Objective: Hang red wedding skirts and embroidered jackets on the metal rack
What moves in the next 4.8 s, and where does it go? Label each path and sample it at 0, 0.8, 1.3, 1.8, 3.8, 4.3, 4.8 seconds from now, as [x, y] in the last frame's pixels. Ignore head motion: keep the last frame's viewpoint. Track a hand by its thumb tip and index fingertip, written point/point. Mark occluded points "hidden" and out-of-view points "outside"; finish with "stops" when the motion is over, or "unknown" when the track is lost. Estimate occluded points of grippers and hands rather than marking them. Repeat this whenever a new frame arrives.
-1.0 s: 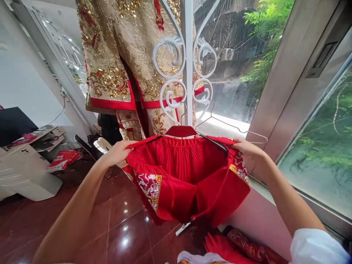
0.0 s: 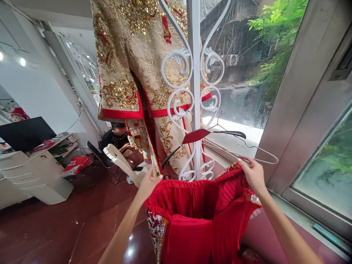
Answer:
red pleated embroidered skirt: [199, 219] [215, 207] [214, 212] [202, 209] hidden [187, 190] [187, 196]
red hanger with black arms: [196, 136] [197, 134] [196, 136] [198, 130] [185, 117] [184, 117] hidden
left hand: [162, 173]/[157, 167] [167, 165]/[168, 169] [166, 169]/[167, 174] [156, 159]/[156, 164] unknown
right hand: [238, 159]/[237, 157] [247, 144]/[251, 137] [256, 143]/[250, 142] [235, 139]/[236, 138] unknown

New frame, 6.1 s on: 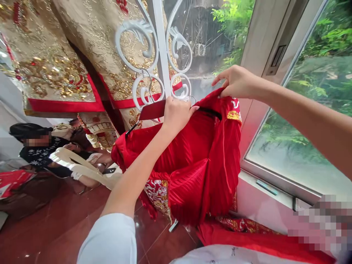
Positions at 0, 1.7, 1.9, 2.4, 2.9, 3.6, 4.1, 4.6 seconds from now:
red pleated embroidered skirt: [190, 165] [170, 173] [169, 168] [170, 171] [177, 169] [171, 189] [162, 179] [136, 188]
red hanger with black arms: [154, 111] [152, 110] [152, 110] [152, 110] [152, 110] [146, 111] [147, 113] [141, 112]
left hand: [198, 105]/[188, 108] [183, 106]/[187, 114] [184, 108]/[187, 107] [185, 107]/[194, 107] [185, 110]/[186, 114] [176, 122]/[182, 111] [98, 157]/[105, 161] [70, 82]/[73, 109]
right hand: [220, 93]/[210, 85] [186, 129]/[179, 107] [190, 139]/[190, 116] [212, 114]/[200, 118] [226, 116]/[220, 117] [202, 145]/[202, 141] [144, 103]/[160, 111] [140, 106]/[158, 114]

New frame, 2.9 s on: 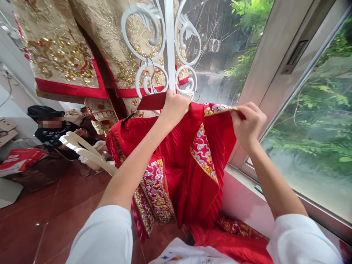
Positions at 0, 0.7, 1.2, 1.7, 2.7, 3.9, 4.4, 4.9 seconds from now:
red pleated embroidered skirt: [173, 163] [164, 181] [156, 171] [126, 175] [159, 165] [156, 159] stops
red hanger with black arms: [154, 101] [144, 102] [147, 103] [142, 102] [148, 103] stops
left hand: [187, 104]/[188, 109] [176, 116]/[184, 104] [96, 142]/[103, 146] [66, 60]/[68, 88] [122, 111]/[120, 123] [138, 179]/[137, 171] [134, 156]/[135, 161] [130, 160]/[127, 157]
right hand: [229, 114]/[223, 116] [200, 142]/[201, 138] [145, 93]/[161, 104] [141, 96]/[160, 107] [198, 105]/[197, 115] [178, 188]/[175, 181] [181, 182]/[178, 182] [181, 183]/[177, 181]

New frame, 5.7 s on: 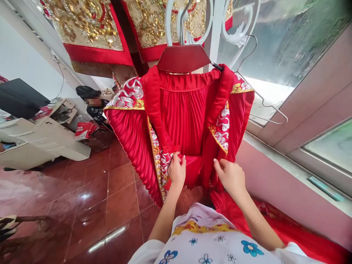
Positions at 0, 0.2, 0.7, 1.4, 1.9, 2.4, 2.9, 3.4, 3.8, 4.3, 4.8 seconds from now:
red pleated embroidered skirt: [180, 136] [181, 136] [183, 134] [182, 132] [184, 137] [186, 141] [189, 140] stops
left hand: [182, 157]/[179, 153] [181, 158]/[179, 156] [172, 149]/[166, 150] [184, 155]/[190, 164] [228, 201]/[226, 209] [236, 213]/[232, 219] [239, 222]/[235, 225] [236, 218]/[234, 222] [236, 193]/[232, 201] [237, 194]/[232, 209] [217, 175]/[220, 174]
right hand: [214, 159]/[218, 169] [203, 155]/[201, 155] [203, 133]/[203, 132] [202, 132]/[203, 131] [212, 124]/[212, 130] [214, 135]/[217, 135] [211, 129]/[214, 126] [212, 131]/[212, 138] [224, 165]/[227, 174] [227, 186]/[234, 187] [223, 194]/[227, 192]

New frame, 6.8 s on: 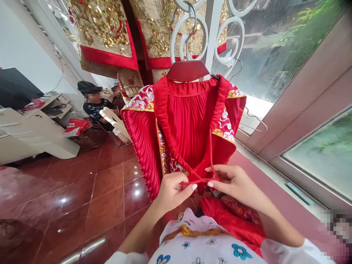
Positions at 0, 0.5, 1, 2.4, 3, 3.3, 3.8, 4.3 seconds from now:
red pleated embroidered skirt: [183, 138] [188, 146] [180, 142] [176, 150] [181, 146] [183, 151] [180, 151] [180, 149]
right hand: [209, 180]/[206, 175] [282, 113]/[278, 114] [263, 122]/[261, 124] [205, 112]/[211, 116] [234, 108]/[237, 118] [216, 118]/[208, 119] [196, 99]/[190, 101] [207, 98]/[213, 102]

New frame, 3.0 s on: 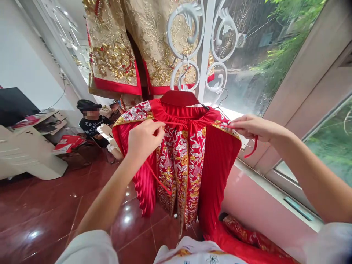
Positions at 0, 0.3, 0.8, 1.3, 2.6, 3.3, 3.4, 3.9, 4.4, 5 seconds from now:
red pleated embroidered skirt: [180, 163] [182, 168] [180, 168] [180, 166] [178, 160] [178, 159] [178, 159] [181, 152] stops
left hand: [161, 129]/[165, 127] [177, 111]/[177, 112] [192, 121]/[188, 122] [185, 125]/[186, 127] [184, 128]/[181, 130] [188, 116]/[181, 118] [188, 110]/[181, 115] [189, 113]/[180, 111] [179, 141]/[174, 133] [177, 159]/[180, 151]
right hand: [225, 128]/[228, 136] [210, 138]/[204, 138] [192, 121]/[188, 122] [202, 120]/[207, 123] [217, 111]/[216, 114] [216, 106]/[211, 116] [214, 103]/[213, 113] [216, 99]/[225, 109] [216, 128]/[215, 130] [199, 153]/[196, 146]

